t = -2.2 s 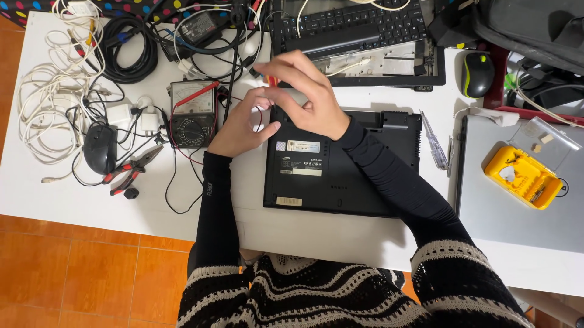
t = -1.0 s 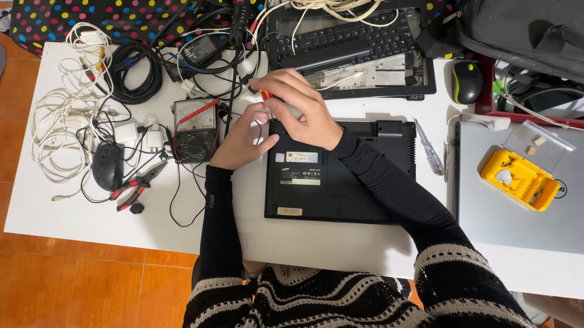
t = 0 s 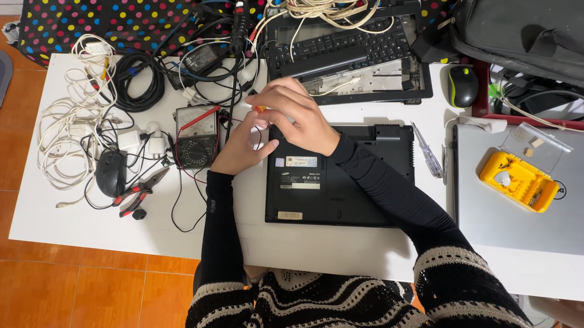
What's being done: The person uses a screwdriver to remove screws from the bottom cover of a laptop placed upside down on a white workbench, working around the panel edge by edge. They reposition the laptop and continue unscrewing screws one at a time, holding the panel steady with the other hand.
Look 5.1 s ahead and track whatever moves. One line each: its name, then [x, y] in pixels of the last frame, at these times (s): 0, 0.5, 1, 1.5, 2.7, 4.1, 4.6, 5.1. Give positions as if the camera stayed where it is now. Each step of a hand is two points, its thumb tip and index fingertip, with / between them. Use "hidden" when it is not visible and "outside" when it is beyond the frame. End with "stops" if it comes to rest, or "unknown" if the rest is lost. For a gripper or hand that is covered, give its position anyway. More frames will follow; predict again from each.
red and yellow screwdriver: [260, 109] [259, 111] [257, 113] [255, 118] [261, 110] [314, 73] [423, 137] [460, 159]
left hand: [277, 144]/[266, 121] [276, 144]/[265, 118] [276, 145]/[264, 123] [277, 145]/[266, 121] [272, 149]/[265, 119] [276, 144]/[272, 122] [278, 136]/[271, 133] [251, 134]/[253, 123]
right hand: [266, 113]/[251, 102] [270, 113]/[252, 104] [266, 115]/[250, 107] [267, 119]/[250, 111] [265, 112]/[254, 102] [313, 79]/[317, 49] unknown

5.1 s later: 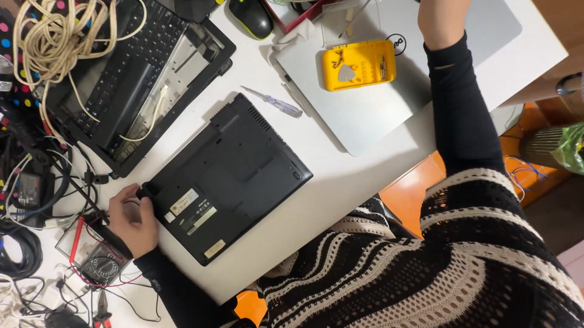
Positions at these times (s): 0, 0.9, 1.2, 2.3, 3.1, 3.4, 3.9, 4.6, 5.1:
red and yellow screwdriver: [362, 9] [372, 27] [371, 28] [376, 15] [343, 9] [349, 3] [330, 16] [297, 39] [265, 41]
tiny black screw: hidden hidden hidden [313, 74] [246, 109] [243, 110] [244, 108] [236, 108] [234, 102]
left hand: [145, 199]/[136, 189] [244, 173]/[237, 158] [277, 155]/[273, 139] [315, 82]/[310, 76] [255, 113]/[246, 102] [251, 115]/[242, 103] [252, 114]/[242, 105] [242, 112]/[235, 104] [239, 106]/[234, 99]
right hand: [438, 3]/[429, 7] [411, 14]/[409, 27] [408, 10]/[399, 27] outside outside outside outside [333, 24]/outside [291, 28]/outside

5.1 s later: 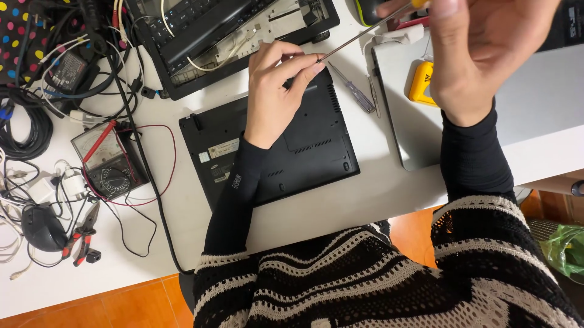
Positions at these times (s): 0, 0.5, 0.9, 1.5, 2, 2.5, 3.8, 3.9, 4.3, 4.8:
red and yellow screwdriver: [412, 5] [341, 11] [326, 16] [329, 12] [330, 13] [330, 14] [338, 13] [341, 14] [345, 13] [337, 16]
left hand: [321, 67]/[320, 57] [320, 75]/[317, 68] [325, 79]/[319, 64] [327, 87]/[316, 64] stops
right hand: [442, 4]/outside [342, 20]/[349, 1] [328, 33]/[334, 8] [331, 25]/[338, 13] [332, 24]/[339, 13] [335, 31]/[342, 13] [341, 29]/[346, 4] [338, 32]/[339, 3] [337, 28]/outside [331, 30]/[330, 5]

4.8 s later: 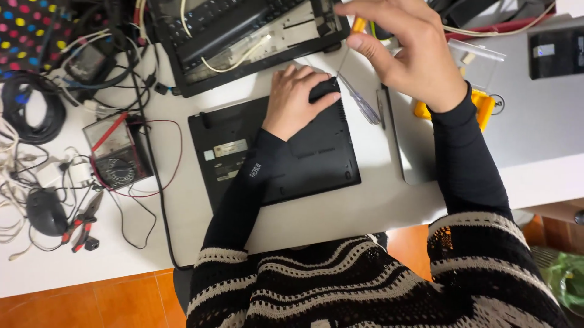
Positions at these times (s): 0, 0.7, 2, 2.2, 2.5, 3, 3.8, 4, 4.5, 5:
red and yellow screwdriver: [357, 27] [365, 27] [356, 33] [360, 33] [355, 39] [361, 38] [350, 55] [351, 50] [359, 55] [352, 55]
right hand: [350, 41]/[351, 17] [351, 43]/[353, 15] [350, 46]/[346, 22] [347, 49]/[349, 21] [350, 49]/[345, 20] [352, 48]/[349, 23] [349, 66]/[337, 39] [351, 60]/[334, 31] [357, 66]/[344, 42] [348, 65]/[337, 43]

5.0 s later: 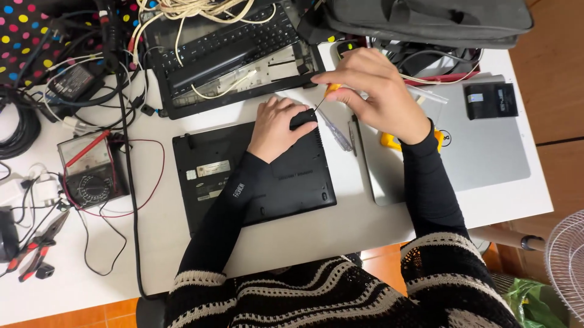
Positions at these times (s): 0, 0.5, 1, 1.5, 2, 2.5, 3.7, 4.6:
right hand: [327, 98]/[318, 80] [327, 98]/[319, 82] [329, 98]/[321, 80] [329, 97]/[322, 76] [323, 101]/[319, 81] [327, 101]/[322, 84] [337, 93]/[331, 80] [336, 100]/[328, 93]

